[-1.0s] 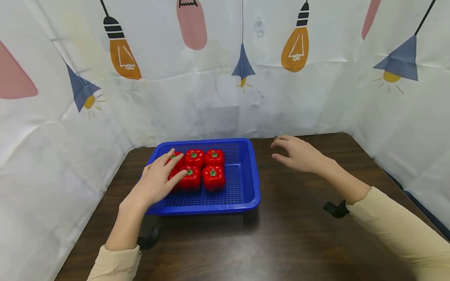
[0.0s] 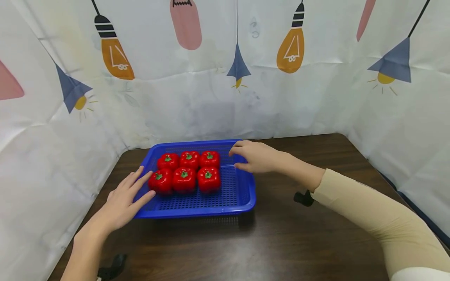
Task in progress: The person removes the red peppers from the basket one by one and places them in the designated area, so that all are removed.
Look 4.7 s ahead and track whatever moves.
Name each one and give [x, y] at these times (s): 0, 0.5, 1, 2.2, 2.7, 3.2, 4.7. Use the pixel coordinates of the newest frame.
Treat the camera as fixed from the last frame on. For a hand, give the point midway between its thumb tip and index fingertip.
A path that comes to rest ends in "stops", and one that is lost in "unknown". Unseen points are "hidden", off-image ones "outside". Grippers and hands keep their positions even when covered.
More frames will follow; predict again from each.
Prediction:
red bell pepper: [209, 180] [209, 180] [209, 180] [208, 182] [208, 183] [210, 183] [242, 157]
left hand: [144, 184] [135, 192] [130, 194] [131, 195] unknown
right hand: [226, 163] [210, 175] [203, 180] [199, 183] [199, 187] [201, 187] [235, 159]

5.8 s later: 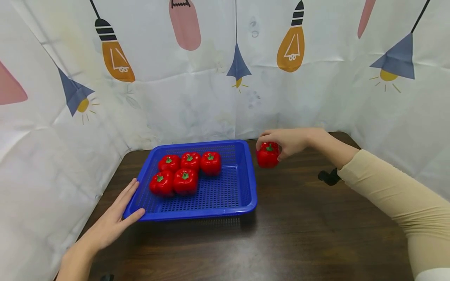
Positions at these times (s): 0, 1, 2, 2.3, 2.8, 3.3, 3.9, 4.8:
red bell pepper: [268, 155] [265, 163] [261, 164] stops
right hand: [263, 157] [259, 165] [256, 158] [254, 152] [238, 149] [217, 155] [202, 162] [198, 169]

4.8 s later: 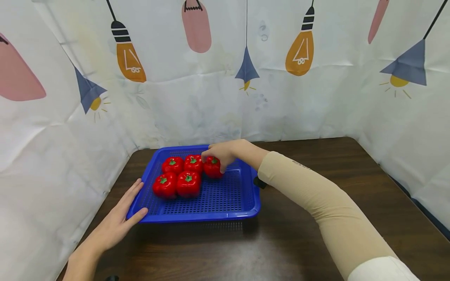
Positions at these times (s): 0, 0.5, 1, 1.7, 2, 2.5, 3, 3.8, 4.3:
red bell pepper: [214, 167] [216, 169] [220, 171] [226, 171] [228, 167] [236, 159] [246, 150] [271, 144] [285, 143]
right hand: [205, 169] [206, 172] [212, 176] [216, 172] [218, 169] [227, 160] [239, 149] [264, 145] [278, 144]

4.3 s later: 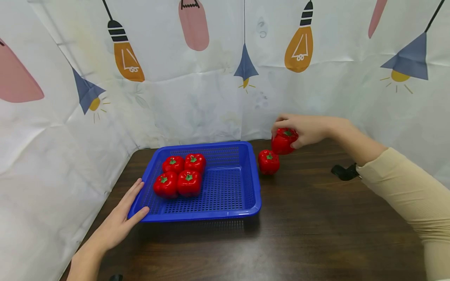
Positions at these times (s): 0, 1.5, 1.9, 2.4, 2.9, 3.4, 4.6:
red bell pepper: [284, 141] [292, 157] [292, 161] stops
right hand: [278, 142] [287, 157] [285, 162] [284, 162] [282, 162] [281, 155] [239, 151]

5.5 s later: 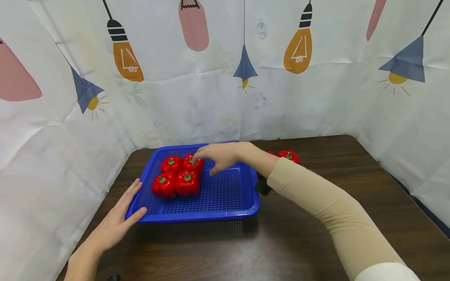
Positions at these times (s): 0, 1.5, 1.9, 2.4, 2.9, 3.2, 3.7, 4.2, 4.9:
red bell pepper: [187, 183] [191, 187] [193, 188] [200, 188] [207, 184] [213, 178] [229, 162] [244, 155] [272, 148]
right hand: [194, 172] [180, 192] [182, 194] [190, 193] [198, 187] [203, 183] [220, 167] [237, 158] [266, 151]

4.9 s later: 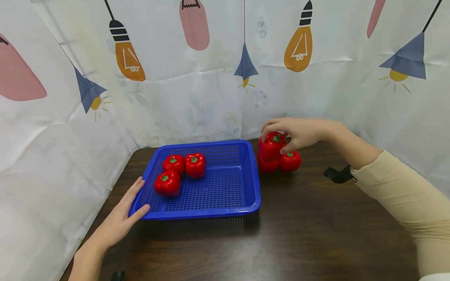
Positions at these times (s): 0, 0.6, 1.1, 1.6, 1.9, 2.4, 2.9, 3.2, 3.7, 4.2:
red bell pepper: [272, 146] [293, 143] [306, 142] [312, 144] [312, 148] [312, 154] [311, 157] stops
right hand: [266, 149] [288, 144] [302, 143] [308, 145] [308, 149] [306, 154] [305, 156] stops

